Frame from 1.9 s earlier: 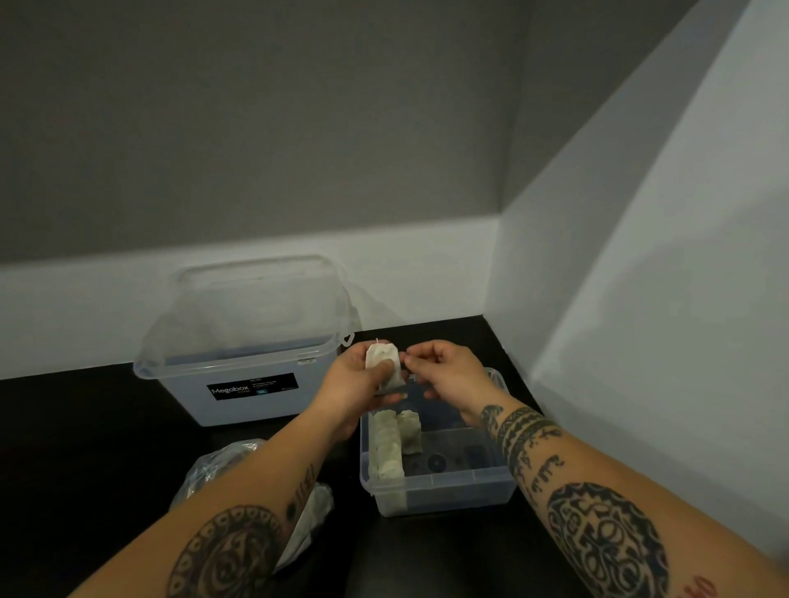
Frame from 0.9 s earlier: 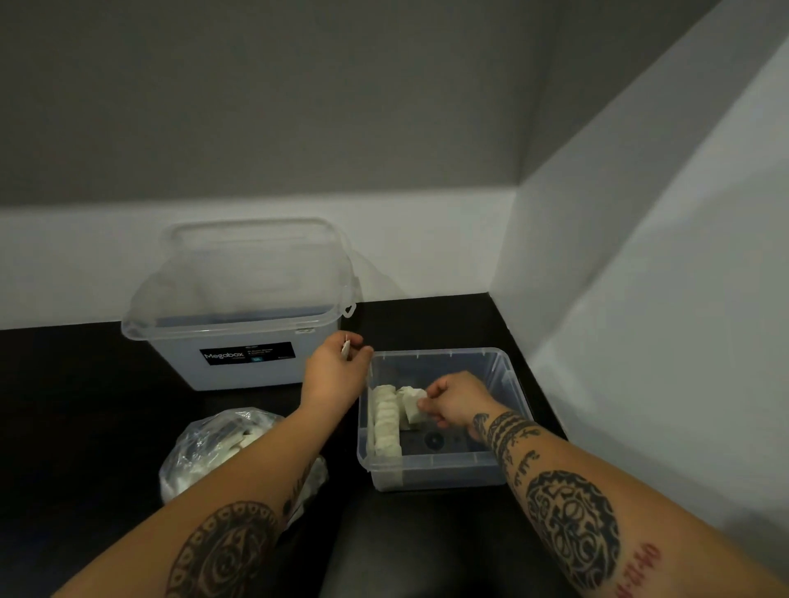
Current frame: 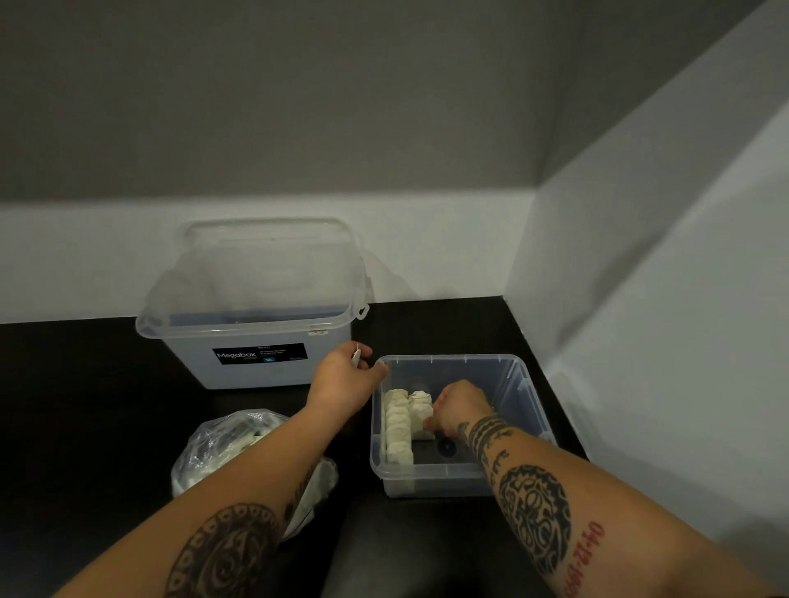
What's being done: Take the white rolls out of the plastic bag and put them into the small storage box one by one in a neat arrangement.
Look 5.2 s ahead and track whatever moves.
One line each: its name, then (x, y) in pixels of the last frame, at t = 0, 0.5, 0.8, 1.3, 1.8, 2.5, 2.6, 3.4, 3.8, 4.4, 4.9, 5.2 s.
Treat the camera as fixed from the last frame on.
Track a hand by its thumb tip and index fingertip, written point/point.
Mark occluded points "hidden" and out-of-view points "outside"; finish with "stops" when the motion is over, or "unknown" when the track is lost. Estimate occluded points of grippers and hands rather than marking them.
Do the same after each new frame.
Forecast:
white roll: (356, 358) (386, 324) (419, 327) (423, 405) (423, 428) (424, 430) (424, 430) hidden hidden hidden hidden hidden
bunch of white rolls: hidden hidden hidden hidden hidden hidden hidden hidden hidden (233, 445) (219, 417) (232, 417)
left hand: (383, 360)/(370, 349) (391, 324)/(409, 321) (420, 321)/(442, 315) (386, 365)/(376, 345) (381, 366)/(375, 348) (383, 365)/(375, 346) (382, 361)/(369, 345) (215, 420)/(221, 431) (216, 469)/(234, 452) (210, 409)/(234, 415) (213, 423)/(221, 398) (218, 420)/(224, 403)
right hand: (423, 425)/(436, 416) (425, 355)/(427, 357) (417, 344)/(414, 338) (427, 406)/(430, 403) (420, 437)/(436, 431) (428, 420)/(447, 420) (429, 408)/(446, 408) (242, 448)/(242, 452) (246, 484)/(270, 474) (235, 448)/(246, 431) (246, 423)/(252, 417) (242, 426)/(249, 407)

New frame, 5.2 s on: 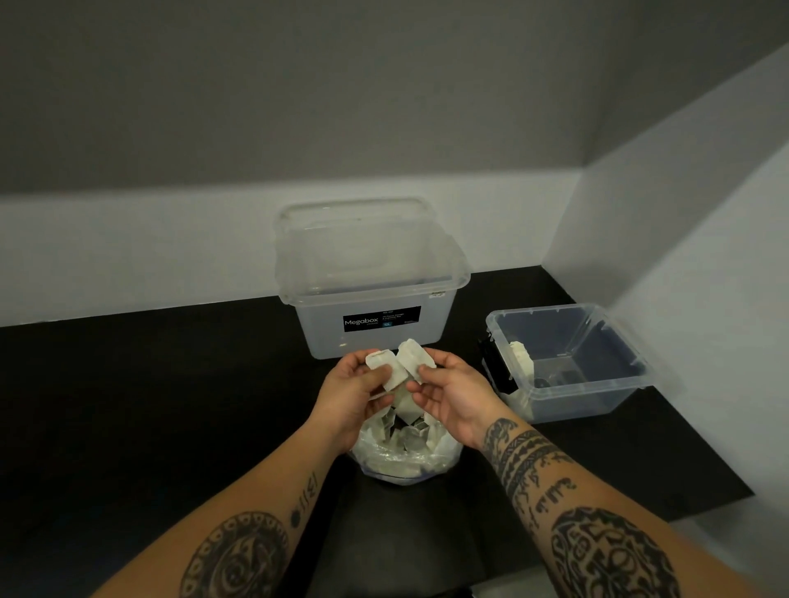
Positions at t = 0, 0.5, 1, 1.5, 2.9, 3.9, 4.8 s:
bunch of white rolls: (399, 365) (399, 360) (370, 359) (371, 364) (383, 373) (365, 360) (354, 374)
left hand: (390, 368)/(385, 356) (384, 351)/(399, 341) (370, 345)/(378, 342) (376, 353)/(386, 347) (373, 364)/(373, 358) (368, 353)/(372, 339) (350, 372)/(359, 352)
right hand: (415, 369)/(412, 355) (403, 365)/(403, 359) (406, 373)/(405, 366) (409, 405)/(406, 391) (406, 365)/(401, 363) (396, 346)/(390, 344) (398, 402)/(395, 389)

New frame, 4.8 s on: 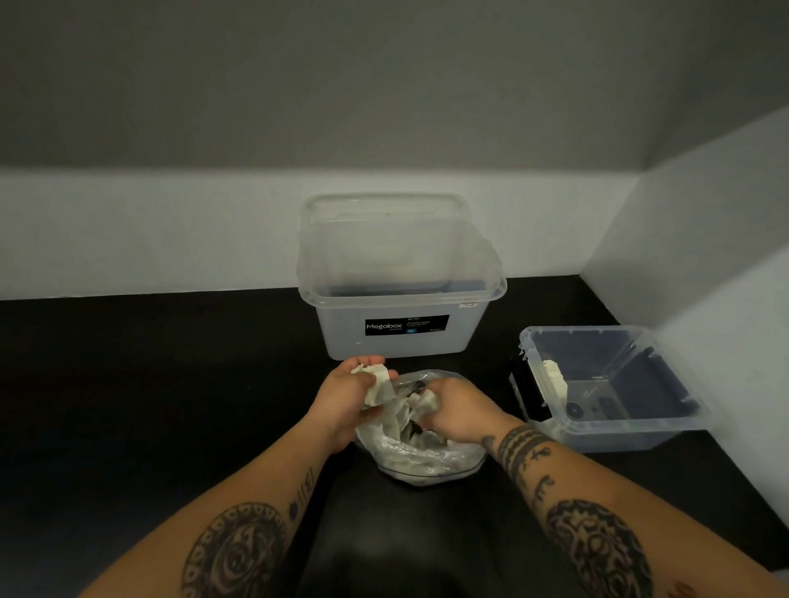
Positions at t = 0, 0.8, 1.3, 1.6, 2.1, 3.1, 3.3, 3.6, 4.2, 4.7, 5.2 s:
bunch of white rolls: (375, 383) (408, 385) (409, 372) (405, 363) (405, 392) (410, 371) (400, 372) (404, 375) (402, 362) (407, 390) (432, 367)
left hand: (371, 381)/(382, 361) (411, 387)/(406, 371) (409, 373)/(404, 338) (411, 367)/(403, 335) (384, 336)/(436, 373) (424, 366)/(420, 356) (414, 359)/(412, 353) (405, 352)/(410, 353) (414, 359)/(405, 341) (396, 334)/(429, 353) (447, 365)/(447, 338)
right hand: (420, 419)/(417, 403) (431, 372)/(432, 371) (440, 359)/(439, 359) (437, 354)/(436, 351) (414, 371)/(416, 357) (435, 365)/(438, 366) (441, 362)/(438, 370) (426, 375)/(420, 368) (444, 356)/(437, 359) (416, 367)/(417, 375) (478, 362)/(468, 358)

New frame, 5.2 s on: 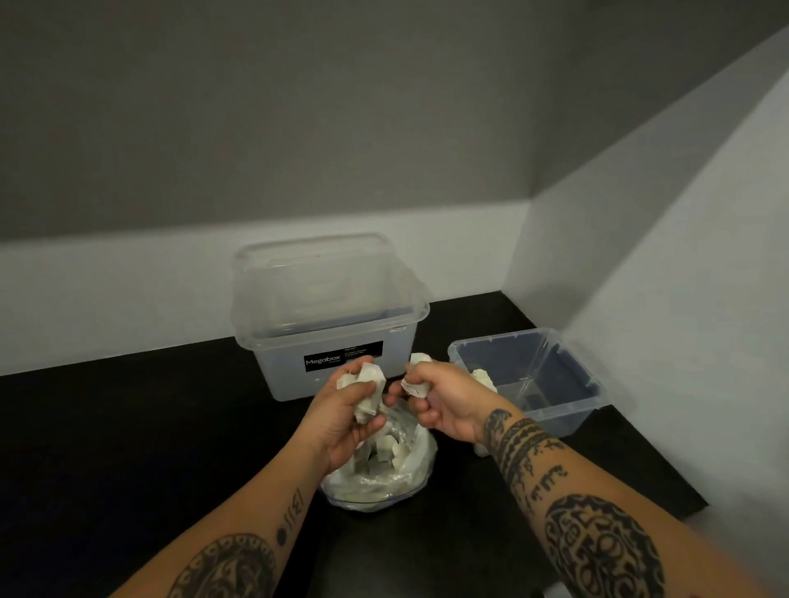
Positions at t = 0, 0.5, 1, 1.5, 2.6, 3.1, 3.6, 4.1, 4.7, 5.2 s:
bunch of white rolls: (366, 390) (447, 340) (478, 320) (480, 323) (471, 330) (471, 332) (473, 328) (480, 325) (471, 334) (466, 332)
white roll: (418, 375) (498, 320) (538, 305) (541, 325) (533, 381) (505, 393) (513, 396) (526, 394) hidden hidden
white roll: hidden hidden hidden hidden hidden hidden hidden (526, 318) (519, 393) (508, 402)
left hand: (379, 385)/(377, 361) (467, 335)/(455, 323) (498, 317)/(484, 308) (497, 330)/(491, 316) (490, 329)/(477, 320) (488, 330)/(476, 322) (485, 322)/(477, 315) (503, 316)/(497, 315) (487, 326)/(486, 326) (481, 326)/(482, 326)
right hand: (405, 377)/(396, 376) (473, 323)/(468, 323) (506, 310)/(492, 315) (512, 318)/(505, 301) (508, 378)/(503, 375) (490, 393)/(490, 388) (503, 394)/(505, 388) (509, 313)/(499, 317) (502, 387)/(499, 385) (495, 399)/(492, 395)

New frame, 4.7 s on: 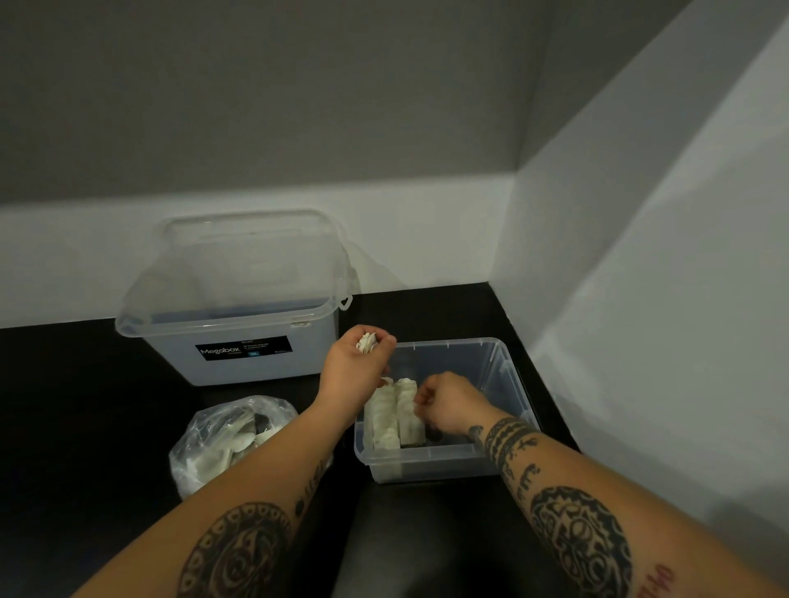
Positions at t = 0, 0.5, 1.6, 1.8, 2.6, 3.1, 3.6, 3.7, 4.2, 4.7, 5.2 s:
bunch of white rolls: (367, 343) (364, 340) (385, 327) (381, 339) (376, 326) (372, 326) (357, 338) (352, 344) (352, 360) (325, 331) (373, 335)
white roll: hidden hidden hidden (407, 331) (418, 336) (414, 337) (410, 376) (413, 400) (409, 432) (398, 432) (398, 432)
left hand: (390, 335)/(390, 335) (385, 334)/(387, 334) (402, 316)/(406, 303) (393, 312)/(401, 309) (405, 327)/(403, 315) (400, 329)/(399, 324) (380, 336)/(378, 330) (377, 340)/(367, 337) (372, 359)/(362, 348) (343, 330)/(340, 323) (401, 340)/(389, 318)
right hand: (414, 408)/(413, 404) (412, 418)/(415, 412) (410, 328)/(408, 311) (408, 330)/(410, 327) (408, 341)/(409, 333) (416, 331)/(413, 328) (415, 375)/(416, 371) (418, 401)/(419, 397) (416, 435)/(420, 430) (410, 424)/(415, 418) (400, 327)/(396, 323)

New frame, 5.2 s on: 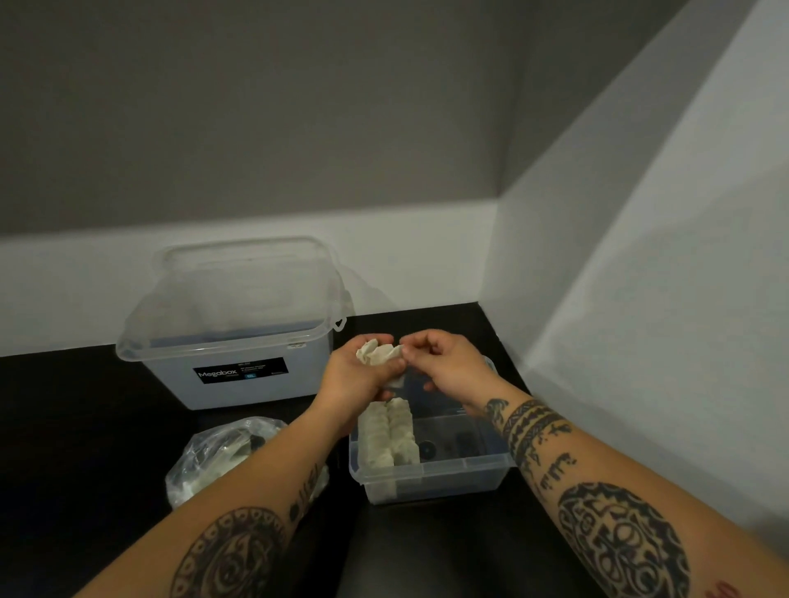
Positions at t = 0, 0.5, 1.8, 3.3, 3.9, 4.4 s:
bunch of white rolls: (378, 355) (367, 358) (347, 384) (375, 343) (348, 366) (348, 378)
white roll: hidden (399, 370) (401, 453) (406, 449) hidden hidden
white roll: hidden hidden hidden (412, 351) (411, 419) (402, 454)
left hand: (405, 360)/(393, 339) (393, 356)/(392, 353) (360, 379)/(351, 364) (405, 347)/(398, 334) (371, 366)/(354, 352) (360, 375)/(352, 362)
right hand: (405, 347)/(400, 343) (400, 358)/(398, 352) (408, 462)/(414, 453) (411, 331)/(412, 336) (412, 414)/(412, 410) (403, 457)/(411, 445)

